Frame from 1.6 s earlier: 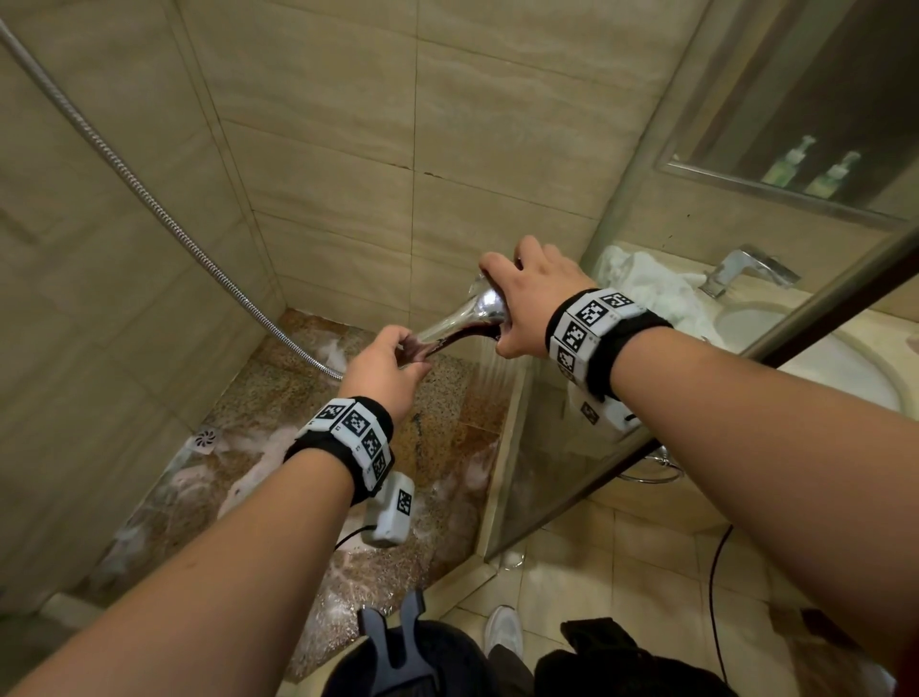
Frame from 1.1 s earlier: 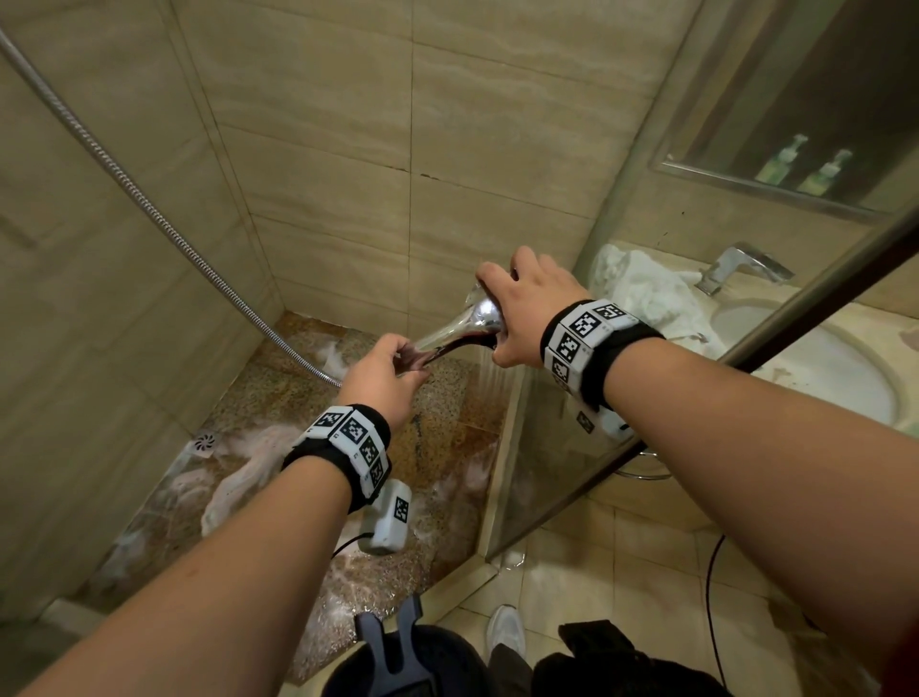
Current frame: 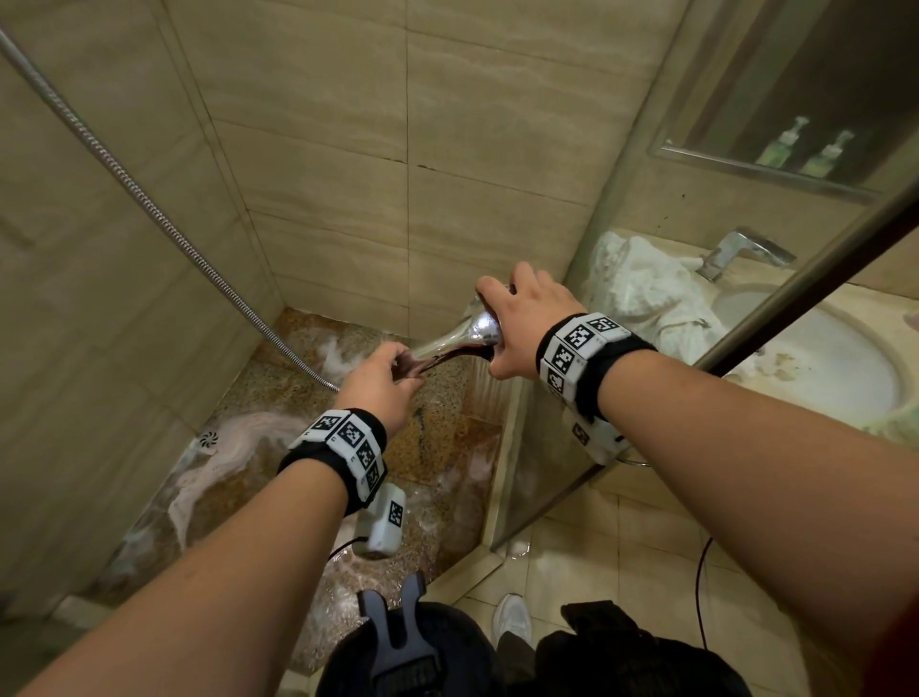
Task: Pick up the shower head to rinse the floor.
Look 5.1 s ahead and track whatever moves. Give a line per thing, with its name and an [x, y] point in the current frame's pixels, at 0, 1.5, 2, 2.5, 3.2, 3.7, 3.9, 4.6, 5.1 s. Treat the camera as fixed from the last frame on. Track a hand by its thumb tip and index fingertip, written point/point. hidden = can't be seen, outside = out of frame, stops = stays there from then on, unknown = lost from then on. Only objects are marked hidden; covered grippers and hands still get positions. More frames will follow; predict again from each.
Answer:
chrome handheld shower head: [459, 339] [447, 370] [448, 377] [446, 383] [441, 398] [445, 411] [457, 405] [485, 424] [466, 432]
left hand: [418, 373]/[413, 366] [405, 398]/[401, 392] [402, 406]/[399, 401] [398, 412]/[397, 405] [394, 426]/[399, 407] [387, 439]/[373, 384] [403, 439]/[382, 386] [440, 466]/[416, 407] [420, 478]/[401, 415]
right hand: [495, 370]/[492, 300] [480, 403]/[485, 335] [476, 413]/[486, 346] [473, 421]/[484, 355] [468, 436]/[480, 372] [475, 451]/[483, 389] [488, 450]/[494, 383] [517, 473]/[518, 407] [499, 484]/[496, 414]

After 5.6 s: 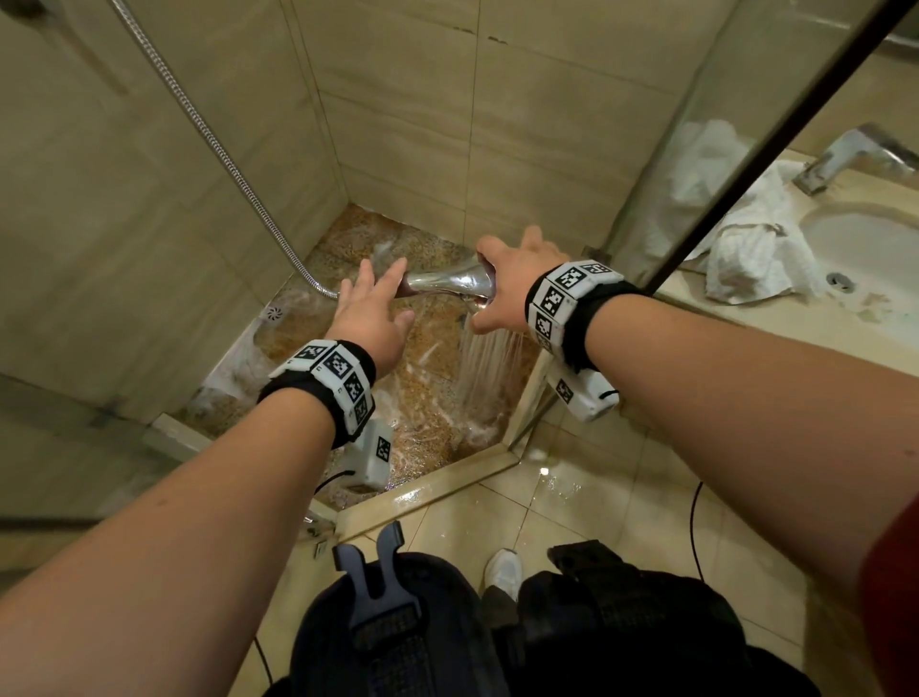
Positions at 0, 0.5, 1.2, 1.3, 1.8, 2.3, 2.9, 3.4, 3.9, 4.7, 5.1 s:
chrome handheld shower head: [454, 280] [442, 292] [476, 278] [479, 275] [468, 290] [411, 324] [355, 338] [383, 303] [446, 247] [441, 240] [391, 249]
left hand: [404, 312]/[399, 256] [392, 318]/[389, 264] [422, 312]/[422, 252] [426, 311]/[425, 247] [412, 322]/[418, 261] [354, 351]/[358, 291] [296, 364]/[301, 307] [329, 335]/[330, 276] [396, 279]/[392, 232] [400, 268]/[396, 259] [357, 285]/[350, 273]
right hand: [472, 329]/[491, 271] [456, 340]/[474, 283] [492, 326]/[513, 270] [496, 321]/[517, 264] [486, 341]/[503, 279] [428, 374]/[449, 323] [369, 388]/[392, 338] [399, 347]/[417, 291] [456, 291]/[477, 235] [459, 280]/[466, 210] [425, 290]/[418, 221]

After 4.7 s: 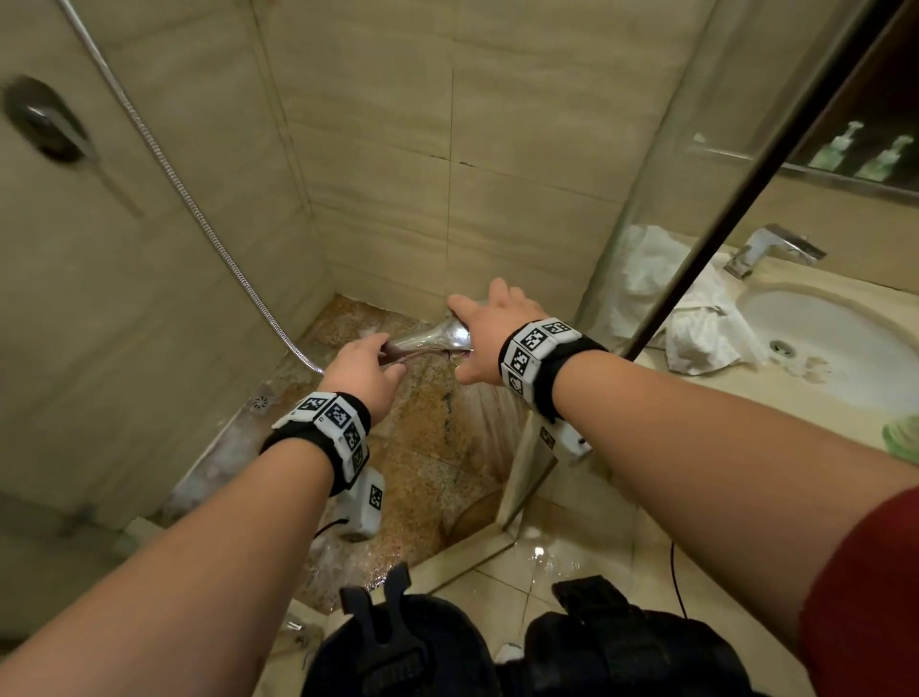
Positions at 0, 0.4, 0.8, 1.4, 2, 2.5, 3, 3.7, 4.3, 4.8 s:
chrome handheld shower head: [438, 339] [395, 348] [383, 358] [386, 341] [396, 330] [407, 331] [399, 335] [358, 356] [323, 377] [301, 394]
left hand: [402, 364]/[398, 356] [364, 381]/[357, 369] [352, 394]/[330, 370] [358, 364]/[352, 374] [374, 333]/[388, 346] [384, 332]/[396, 340] [377, 337]/[390, 347] [335, 359]/[347, 370] [296, 381]/[311, 391] [273, 399]/[283, 406]
right hand: [457, 374]/[458, 315] [427, 383]/[418, 325] [416, 390]/[405, 337] [419, 370]/[419, 324] [422, 358]/[416, 311] [431, 358]/[424, 313] [423, 367]/[416, 321] [385, 387]/[375, 340] [353, 407]/[339, 358] [328, 425]/[315, 375]

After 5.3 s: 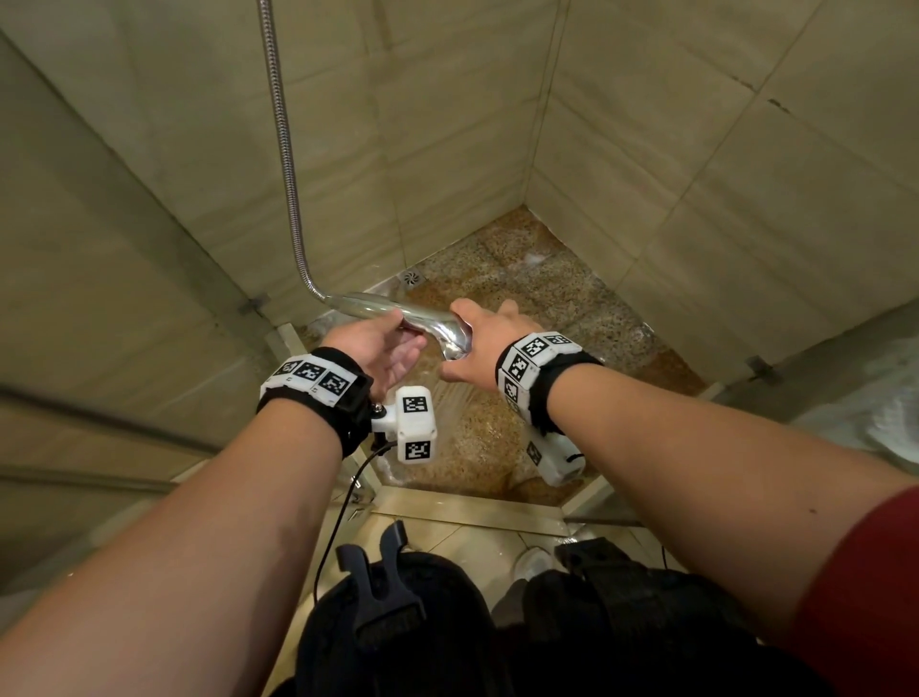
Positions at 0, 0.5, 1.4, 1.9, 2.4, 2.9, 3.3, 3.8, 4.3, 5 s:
chrome handheld shower head: [431, 322] [410, 323] [535, 302] [627, 284] [613, 294] [521, 314] [455, 330] [462, 311] [535, 314] [511, 358]
left hand: [404, 313]/[412, 325] [383, 316]/[393, 329] [505, 297]/[518, 312] [588, 282]/[611, 305] [578, 286]/[594, 304] [501, 301]/[507, 313] [444, 317]/[447, 328] [448, 290]/[450, 299] [515, 259]/[507, 271] [514, 315]/[498, 321]
right hand: [443, 369]/[458, 312] [424, 371]/[437, 314] [555, 353]/[566, 301] [647, 337]/[661, 275] [632, 348]/[647, 286] [528, 369]/[542, 310] [460, 380]/[483, 329] [442, 360]/[462, 291] [514, 305]/[536, 250] [514, 288]/[447, 280]

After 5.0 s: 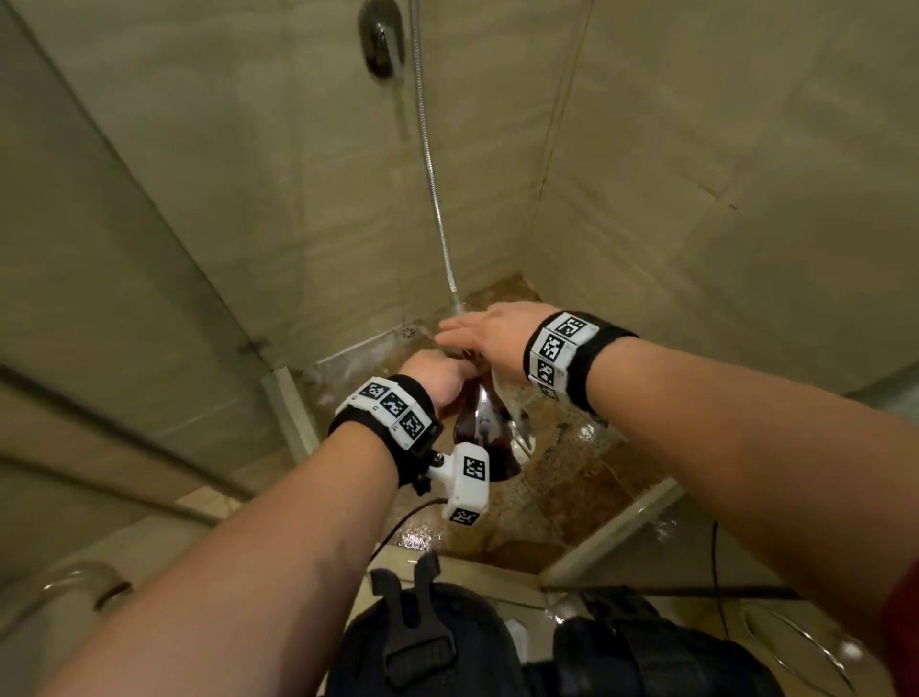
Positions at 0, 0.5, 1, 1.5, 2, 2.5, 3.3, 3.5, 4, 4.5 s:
chrome handheld shower head: [484, 410] [437, 437] [418, 411] [408, 415] [377, 423] [356, 415] [341, 402] [348, 412] [364, 437] [387, 441]
left hand: [488, 372]/[475, 377] [445, 408]/[432, 417] [345, 441]/[347, 434] [356, 434]/[373, 443] [339, 440]/[358, 455] [305, 432]/[327, 448] [283, 432]/[306, 432] [301, 447]/[315, 444] [324, 487]/[342, 478] [355, 498]/[373, 489]
right hand: [488, 348]/[431, 338] [438, 390]/[421, 393] [447, 375]/[433, 372] [448, 373]/[429, 373] [418, 380]/[403, 379] [402, 374]/[386, 373] [391, 361]/[372, 357] [396, 373]/[376, 365] [405, 396]/[382, 392] [410, 406]/[395, 396]

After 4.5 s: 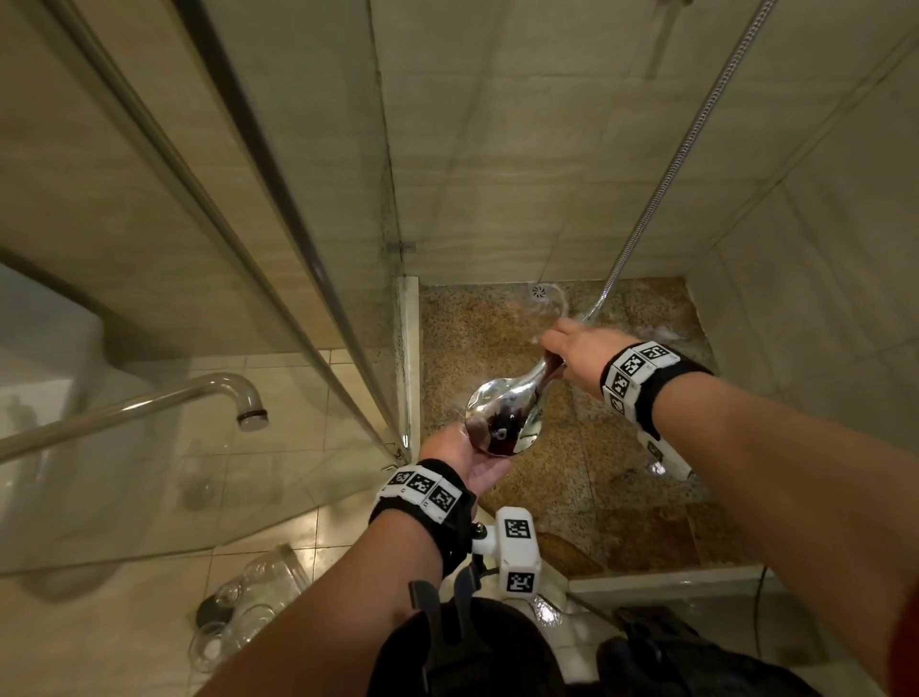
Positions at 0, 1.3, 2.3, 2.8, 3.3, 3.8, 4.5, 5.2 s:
chrome handheld shower head: [521, 394] [499, 337] [520, 357] [585, 393] [688, 447] [753, 491] [793, 545] [835, 480]
left hand: [471, 433]/[489, 432] [425, 338]/[445, 352] [443, 334]/[441, 360] [466, 335]/[461, 360] [517, 315]/[513, 347] [741, 346]/[759, 332] [792, 446]/[813, 437] [799, 401]/[806, 396]
right hand: [558, 370]/[546, 353] [559, 333]/[542, 309] [582, 351]/[559, 331] [648, 382]/[620, 365] [742, 427]/[712, 411] [763, 436]/[755, 427] [807, 476]/[781, 463] [910, 451]/outside

